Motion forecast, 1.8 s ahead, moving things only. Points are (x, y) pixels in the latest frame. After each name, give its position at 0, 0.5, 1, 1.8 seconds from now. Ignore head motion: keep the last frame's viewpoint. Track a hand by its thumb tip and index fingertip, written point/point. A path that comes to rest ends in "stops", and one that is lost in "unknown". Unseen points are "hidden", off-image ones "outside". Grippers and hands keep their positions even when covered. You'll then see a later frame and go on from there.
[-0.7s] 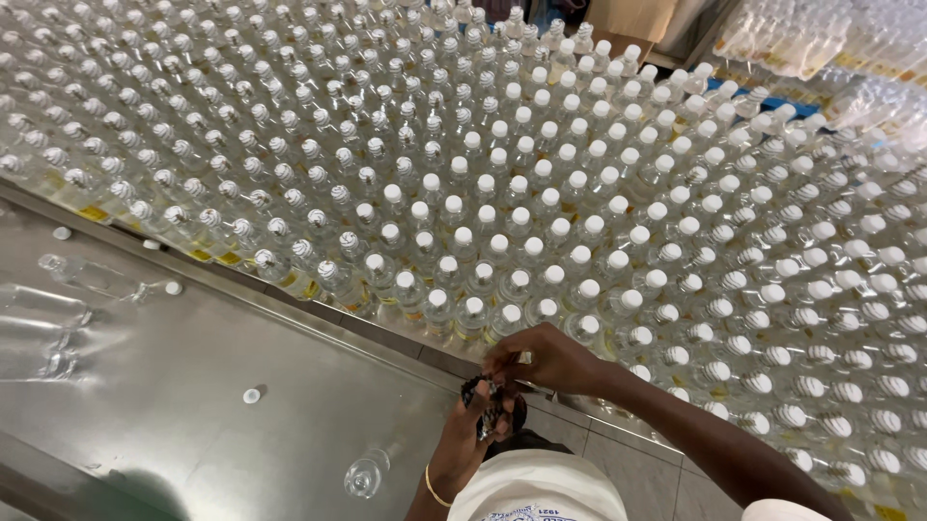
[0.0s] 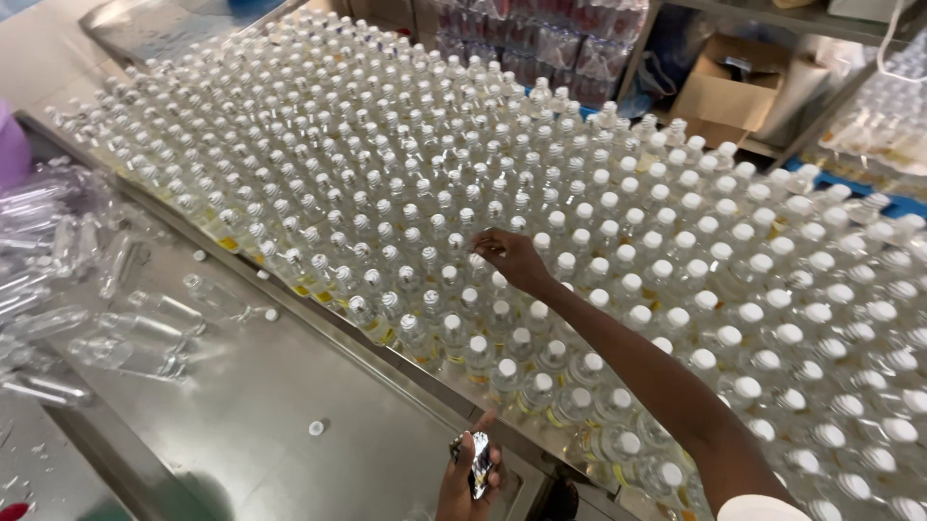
bunch of black-and-white cap seals: (477, 463) (461, 450) (461, 449) (462, 442)
left hand: (465, 437)/(493, 414) (448, 427)/(474, 406) (450, 421)/(473, 405) (450, 415)/(475, 400)
right hand: (477, 251)/(473, 243) (482, 257)/(475, 248) (482, 267)/(474, 250) (487, 280)/(466, 257)

